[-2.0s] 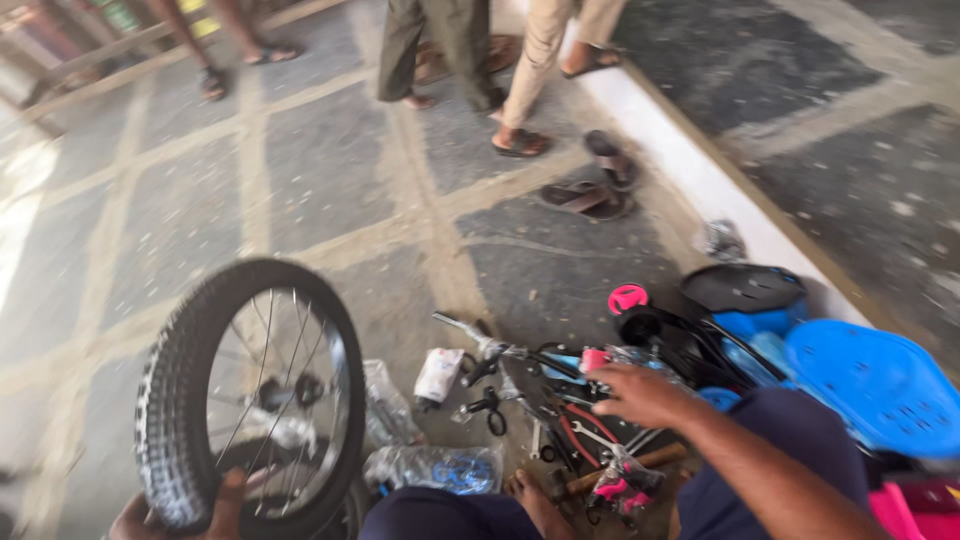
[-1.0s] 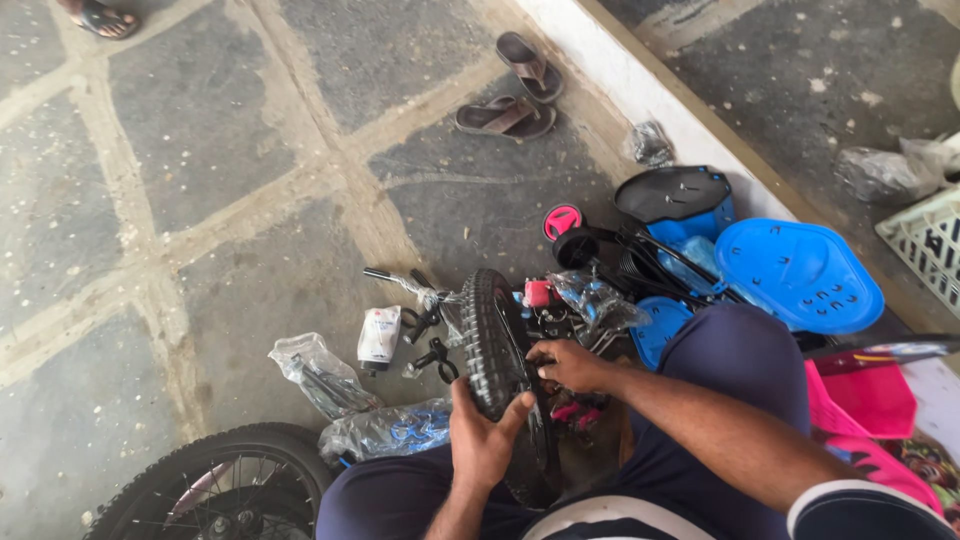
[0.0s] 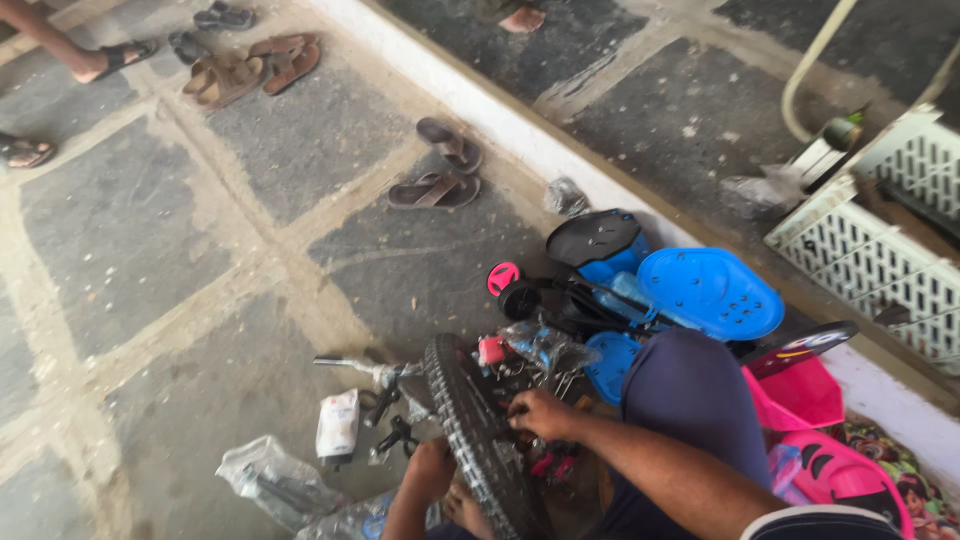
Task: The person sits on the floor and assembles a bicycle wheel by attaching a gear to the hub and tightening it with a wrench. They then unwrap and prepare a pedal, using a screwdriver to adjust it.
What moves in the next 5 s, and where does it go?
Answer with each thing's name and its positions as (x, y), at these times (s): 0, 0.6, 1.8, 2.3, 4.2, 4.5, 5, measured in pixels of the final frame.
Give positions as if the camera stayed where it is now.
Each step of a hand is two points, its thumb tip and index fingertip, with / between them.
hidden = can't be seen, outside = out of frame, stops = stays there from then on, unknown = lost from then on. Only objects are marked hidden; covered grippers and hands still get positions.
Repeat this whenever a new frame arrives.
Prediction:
small black spoked bicycle wheel: (480, 442) (447, 441) (413, 408) (411, 433) (414, 433) (348, 446) (383, 430)
twisted strip of clear plastic wrap: hidden hidden hidden (466, 407) (275, 425) stops
left hand: (449, 456)/(448, 449) (457, 455)/(457, 446) (436, 401)/(434, 386) (449, 401)/(447, 396) (424, 438)/(383, 404) (388, 415)/(342, 415) (405, 424)/(362, 406)
right hand: (505, 424)/(505, 415) (512, 429)/(514, 430) (518, 385)/(504, 376) (506, 386)/(504, 389) (559, 300)/(554, 312) (566, 327)/(571, 325) (539, 365)/(551, 354)

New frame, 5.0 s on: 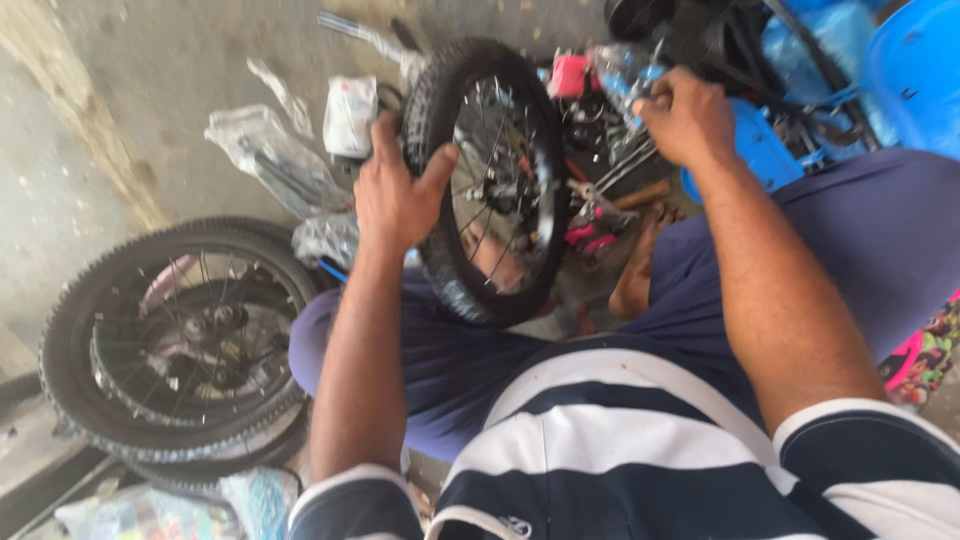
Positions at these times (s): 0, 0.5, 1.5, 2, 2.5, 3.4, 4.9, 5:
small black spoked bicycle wheel: (485, 183) (479, 170) (503, 208) (533, 227) (533, 227) (533, 227) (489, 206) (490, 202)
toothed metal freewheel gear: hidden hidden hidden (525, 132) (508, 167) (496, 190) (631, 141) (623, 151)
small clear plastic gear bag: hidden hidden (599, 123) (518, 127) (502, 167) (492, 185) hidden hidden
left hand: (452, 146)/(393, 108) (450, 142)/(395, 101) (425, 196)/(421, 166) (502, 152)/(499, 135) (475, 164)/(481, 162) (478, 156)/(491, 162) (436, 161)/(395, 151) (447, 155)/(404, 131)
right hand: (637, 101)/(658, 89) (579, 236)/(574, 207) (608, 134)/(609, 133) (525, 164)/(524, 133) (512, 195)/(515, 185) (502, 230)/(503, 192) (685, 120)/(618, 97) (681, 120)/(601, 109)

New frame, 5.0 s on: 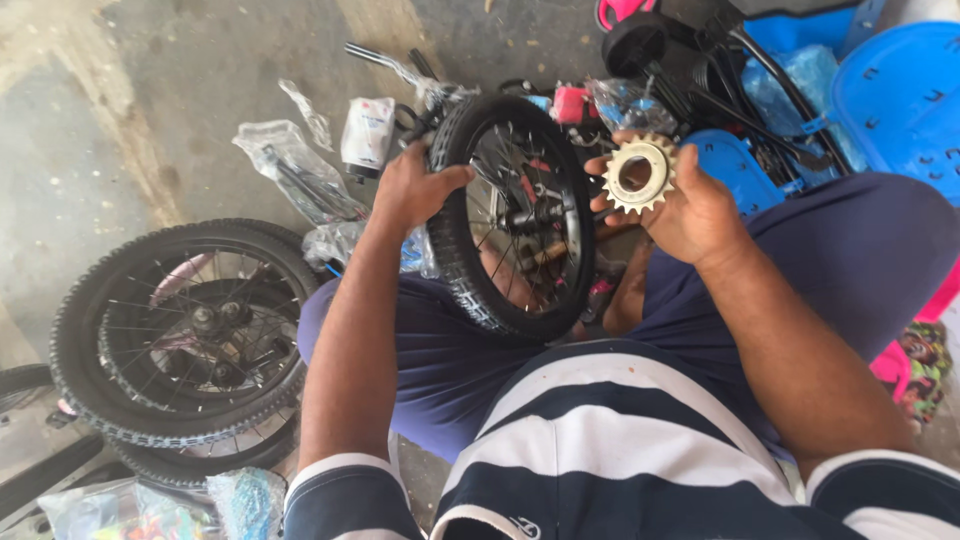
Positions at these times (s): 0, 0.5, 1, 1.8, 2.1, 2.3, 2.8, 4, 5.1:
small black spoked bicycle wheel: (510, 218) (492, 179) (489, 182) (506, 185) (518, 200) (523, 201) (517, 197) (498, 196) (492, 198)
toothed metal freewheel gear: (639, 175) (617, 197) (622, 198) (541, 183) (537, 184) (553, 189) (558, 189) (548, 206) (550, 210)
left hand: (468, 173)/(428, 150) (480, 147)/(429, 112) (478, 151)/(430, 122) (474, 144)/(411, 103) (477, 160)/(418, 125) (486, 152)/(430, 118) (488, 163)/(429, 124) (489, 167)/(448, 144) (479, 165)/(440, 131)
right hand: (695, 149)/(619, 137) (644, 203)/(609, 155) (676, 162)/(590, 172) (531, 221)/(532, 165) (527, 214)/(540, 153) (544, 222)/(555, 142) (549, 209)/(564, 146) (541, 218)/(557, 175) (563, 185)/(553, 197)

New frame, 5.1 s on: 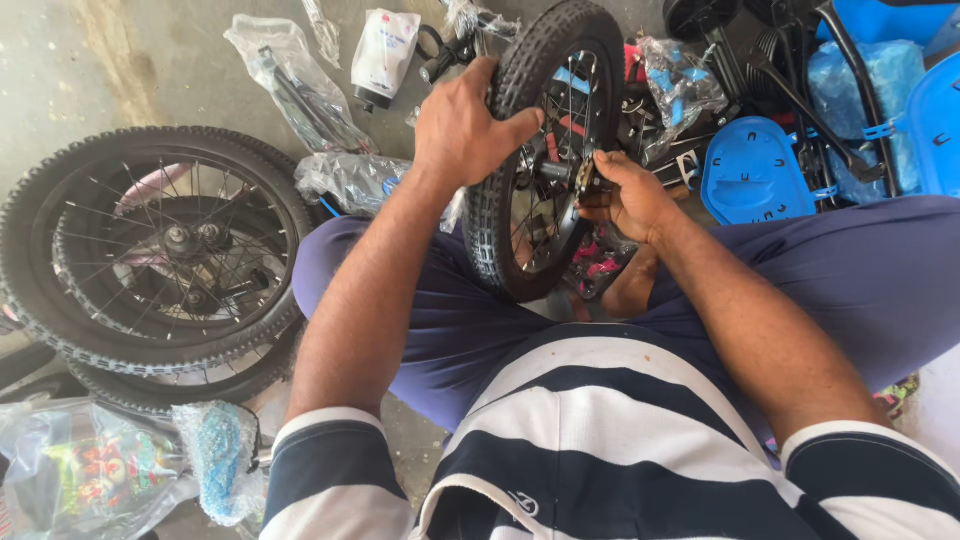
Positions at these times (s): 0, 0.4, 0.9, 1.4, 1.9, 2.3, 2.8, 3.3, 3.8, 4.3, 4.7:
small black spoked bicycle wheel: (543, 153) (559, 170) (563, 193) (550, 199) (524, 222) (550, 196) (553, 178) (545, 170) (539, 187) (542, 206) (541, 185)
left hand: (534, 115)/(493, 69) (510, 107)/(467, 71) (477, 101)/(448, 115) (472, 98)/(503, 127) (484, 159)/(520, 159) (555, 157)/(536, 151) (580, 164)/(564, 151) (568, 164)/(547, 156) (567, 166)/(548, 169) (569, 198)/(544, 179) (576, 172)/(556, 165)
right hand: (604, 153)/(589, 165) (621, 146)/(604, 166) (609, 161)/(597, 179) (618, 156)/(618, 154) (556, 214)/(565, 198) (590, 176)/(594, 178) (591, 175)/(583, 171) (585, 171)/(583, 165) (576, 186)/(577, 176) (583, 186)/(570, 150) (590, 196)/(585, 190)

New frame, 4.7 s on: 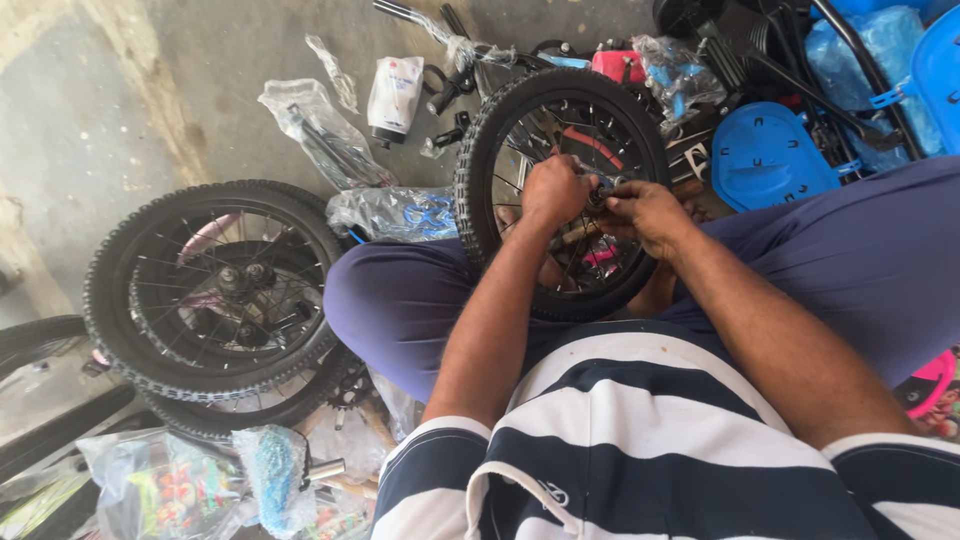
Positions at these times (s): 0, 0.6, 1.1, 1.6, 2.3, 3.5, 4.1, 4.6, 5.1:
toothed metal freewheel gear: (598, 197) (608, 200) (607, 179) (607, 184) (607, 184) (609, 203) (606, 194) (603, 187) (598, 176)
left hand: (596, 179)/(576, 173) (607, 176)/(586, 172) (597, 169)/(569, 166) (595, 180)/(569, 173) (597, 189)/(575, 186) (586, 195)/(580, 190) (609, 205)/(574, 181) (596, 191)/(573, 185) (589, 179)/(561, 173)
right hand: (612, 202)/(607, 196) (620, 198)/(618, 188) (614, 174)/(610, 158) (616, 180)/(604, 156) (617, 183)/(605, 160) (611, 203)/(603, 178) (620, 197)/(612, 179) (614, 191)/(606, 168) (596, 182)/(591, 164)

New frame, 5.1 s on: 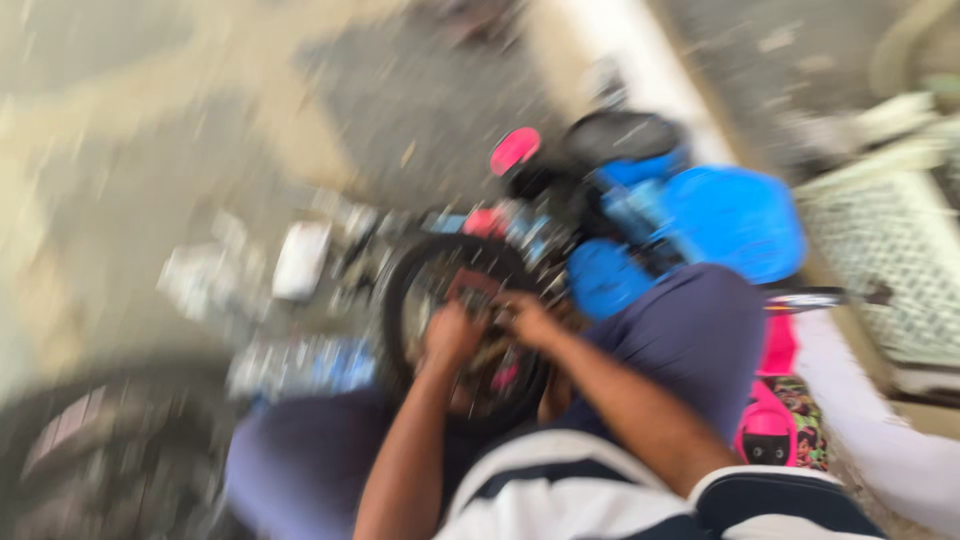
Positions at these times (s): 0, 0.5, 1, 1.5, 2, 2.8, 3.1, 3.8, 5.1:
toothed metal freewheel gear: (494, 315) (492, 320) (486, 323) (503, 325) (501, 327) (498, 332) (501, 337) hidden hidden
left hand: (487, 318)/(464, 317) (486, 313)/(465, 306) (479, 317)/(458, 309) (488, 311)/(477, 310) (492, 330)/(470, 327) (475, 304)/(459, 302) (426, 296)/(398, 294) (489, 324)/(479, 315) (503, 328)/(504, 321)
right hand: (493, 320)/(486, 306) (492, 323)/(489, 311) (495, 324)/(489, 313) (508, 334)/(506, 315) (506, 322)/(498, 305) (492, 351)/(504, 308) (495, 357)/(509, 310) (508, 324)/(502, 329) (489, 342)/(483, 337)

